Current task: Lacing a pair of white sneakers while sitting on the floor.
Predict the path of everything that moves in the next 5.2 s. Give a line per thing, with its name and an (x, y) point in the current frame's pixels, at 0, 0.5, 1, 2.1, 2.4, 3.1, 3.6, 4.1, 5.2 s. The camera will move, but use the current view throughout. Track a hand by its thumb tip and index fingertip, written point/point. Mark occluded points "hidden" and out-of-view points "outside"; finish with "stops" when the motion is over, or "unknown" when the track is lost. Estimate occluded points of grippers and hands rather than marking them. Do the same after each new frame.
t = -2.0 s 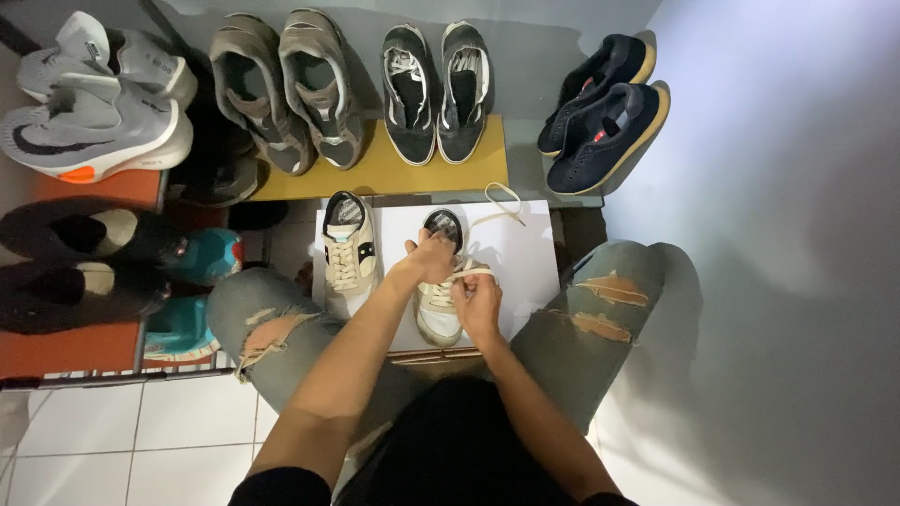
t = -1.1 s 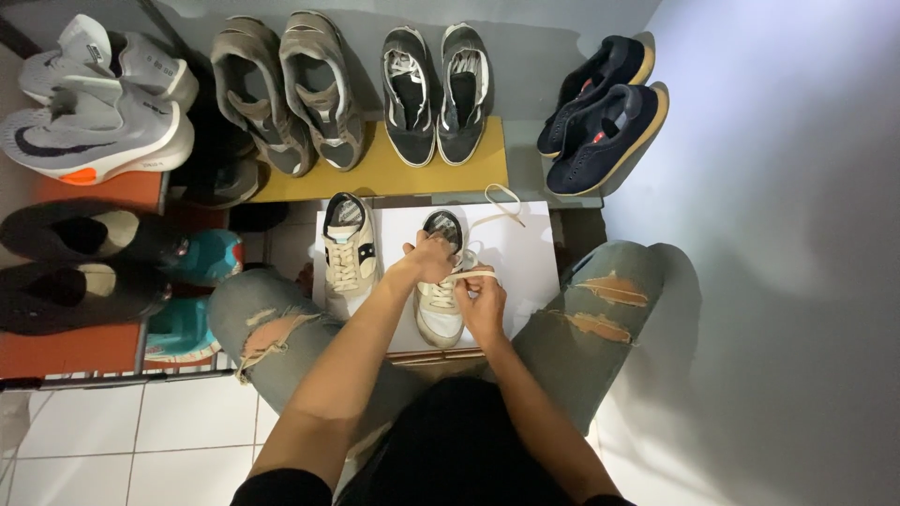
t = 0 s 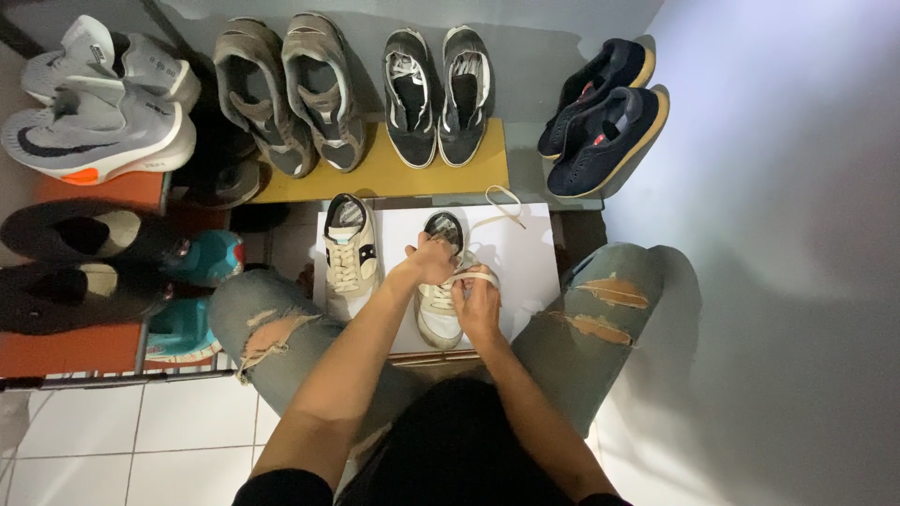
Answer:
cream shoelace: (465, 275) (467, 277) (466, 275) (460, 270) (452, 271) stops
left hand: (452, 259)/(441, 263) (457, 260)/(444, 265) (451, 263)/(449, 262) (446, 271)/(449, 267) (446, 273)/(450, 268) (446, 273)/(443, 268) (442, 270)/(442, 270) (439, 273)/(437, 269) (424, 268)/(425, 260)
right hand: (459, 281)/(466, 275) (455, 284)/(470, 276) (457, 280)/(467, 282) (460, 281)/(470, 277) (452, 266)/(453, 247) (460, 267)/(450, 246) (456, 284)/(450, 248) (460, 283)/(449, 257) (452, 285)/(455, 265)

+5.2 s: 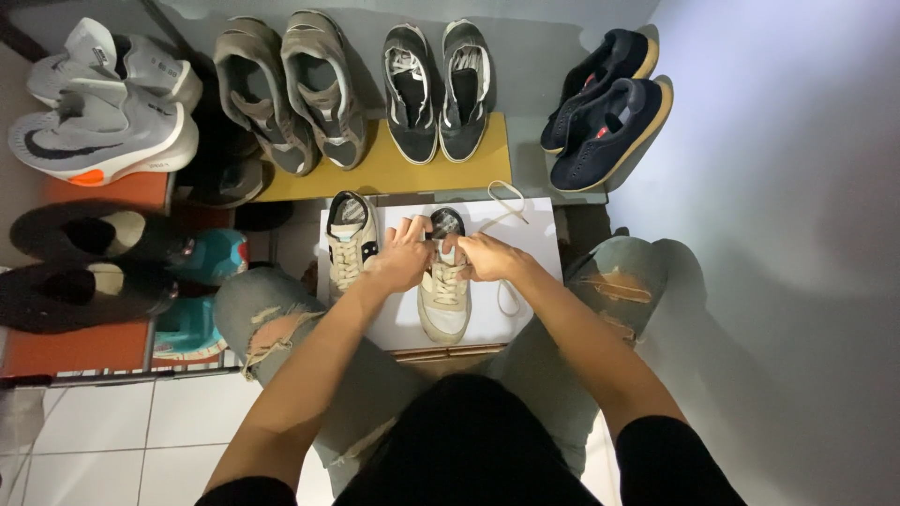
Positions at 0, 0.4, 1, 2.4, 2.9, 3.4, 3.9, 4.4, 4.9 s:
cream shoelace: (449, 267) (447, 266) (447, 266) (438, 259) (435, 258) (435, 256) (433, 255) (434, 257) (443, 260)
left hand: (427, 263)/(428, 255) (420, 259)/(423, 256) (435, 266)/(435, 266) (380, 228)/(384, 234) (351, 213)/(356, 222) (320, 200)/(322, 210) (307, 192)/(309, 199) (339, 192)/(333, 198) (400, 225)/(402, 219)

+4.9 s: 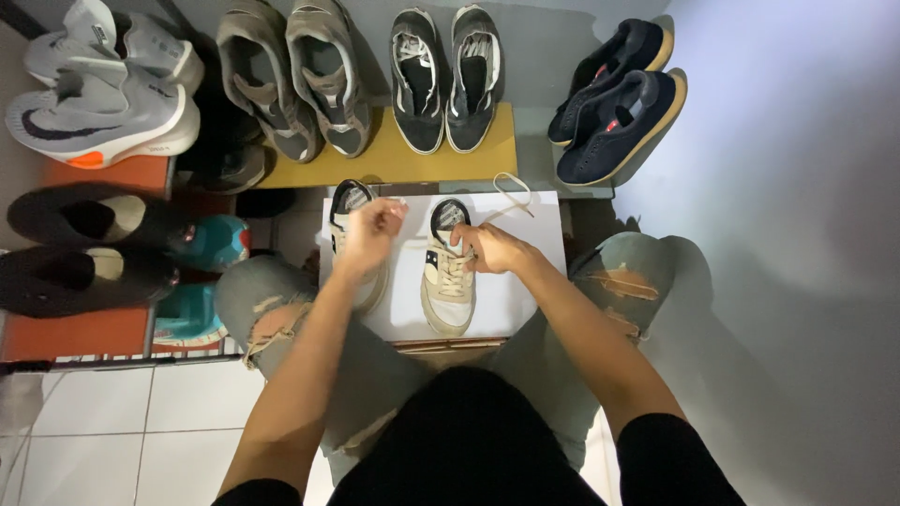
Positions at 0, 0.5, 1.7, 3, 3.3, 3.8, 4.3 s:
left hand: (404, 218)/(406, 212) (449, 260)/(449, 255) (417, 245)/(419, 253) (377, 211)/(370, 221) (390, 221)/(386, 223) (451, 265)/(454, 256) (444, 262)/(441, 258)
right hand: (464, 273)/(457, 245) (466, 273)/(457, 244) (467, 274)/(459, 247) (481, 273)/(459, 239) (487, 279)/(471, 244) (466, 278)/(456, 248) (465, 271)/(462, 255)

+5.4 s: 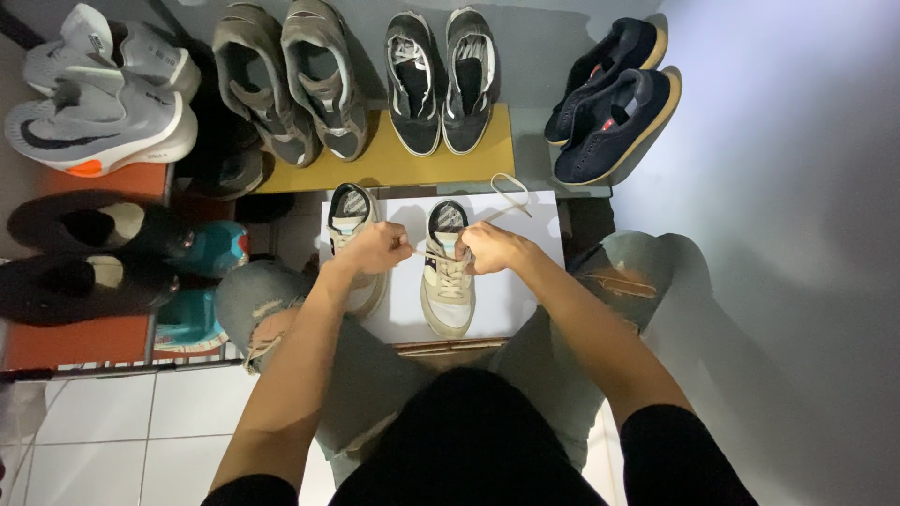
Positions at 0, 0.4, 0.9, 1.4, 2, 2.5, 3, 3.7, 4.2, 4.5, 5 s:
cream shoelace: (442, 257) (442, 257) (441, 256) (441, 258) (441, 256) (441, 256) (430, 252) (406, 252) (419, 247) (428, 248) (429, 250)
left hand: (409, 251)/(400, 250) (393, 248)/(384, 247) (392, 246)/(382, 247) (382, 249)/(374, 250) (383, 239)/(377, 241) (379, 242)/(375, 238) (382, 243)/(379, 235) (397, 251)/(397, 248) (402, 244)/(402, 255) (392, 238)/(390, 249) (364, 230)/(361, 241)
right hand: (466, 271)/(462, 261) (466, 272)/(463, 260) (467, 270)/(461, 260) (475, 263)/(462, 258) (472, 258)/(468, 262) (470, 255)/(471, 261) (436, 257)/(433, 249) (406, 259)/(404, 251) (425, 252)/(419, 255) (451, 256)/(443, 259) (487, 269)/(489, 272)

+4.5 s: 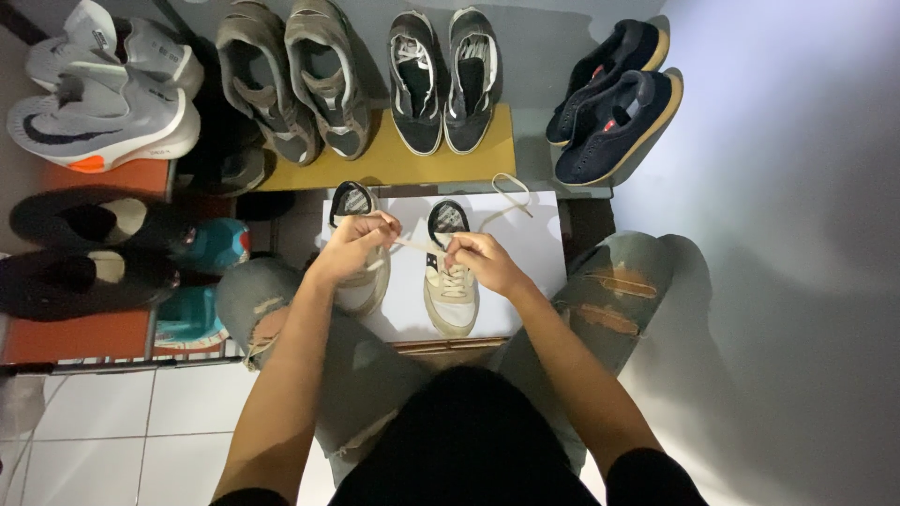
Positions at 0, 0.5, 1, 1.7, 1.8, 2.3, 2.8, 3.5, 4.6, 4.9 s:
cream shoelace: (429, 249) (429, 250) (427, 246) (422, 233) (422, 229) (451, 224) (478, 247) (489, 241) (449, 258) (433, 258)
left hand: (394, 238)/(391, 250) (365, 230)/(362, 241) (334, 217)/(336, 225) (387, 233)/(392, 241) (398, 235)/(402, 245) (396, 239)/(399, 252) (388, 247)/(395, 257) (391, 255)/(400, 242) (412, 274)/(414, 275) (415, 274)/(417, 273)
right hand: (452, 257)/(444, 259) (488, 270)/(489, 273) (502, 271)/(503, 277) (444, 225)/(445, 251) (427, 218)/(434, 246) (490, 205)/(487, 216) (556, 236)/(562, 255) (571, 219)/(576, 241) (301, 223)/(307, 228) (285, 241)/(292, 247)

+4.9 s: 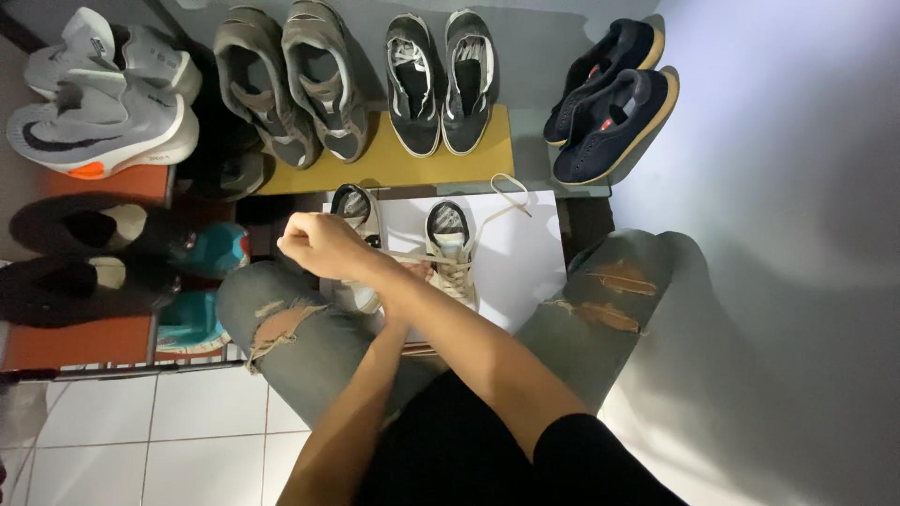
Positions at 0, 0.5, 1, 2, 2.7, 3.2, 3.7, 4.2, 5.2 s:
left hand: (415, 275)/(417, 274) (425, 269)/(424, 267) (436, 261)/(433, 261) (432, 261)/(434, 271) (435, 265)/(434, 270) (436, 264)/(434, 266) (447, 266)/(438, 241) (444, 266)/(439, 249) (445, 265)/(444, 251)
right hand: (285, 244)/(292, 250) (302, 268)/(316, 260) (454, 253)/(454, 251) (449, 261)/(447, 260) (448, 260)/(445, 256) (447, 258)/(445, 257) (448, 262)/(456, 254) (449, 259)/(457, 250) (451, 260)/(455, 258)

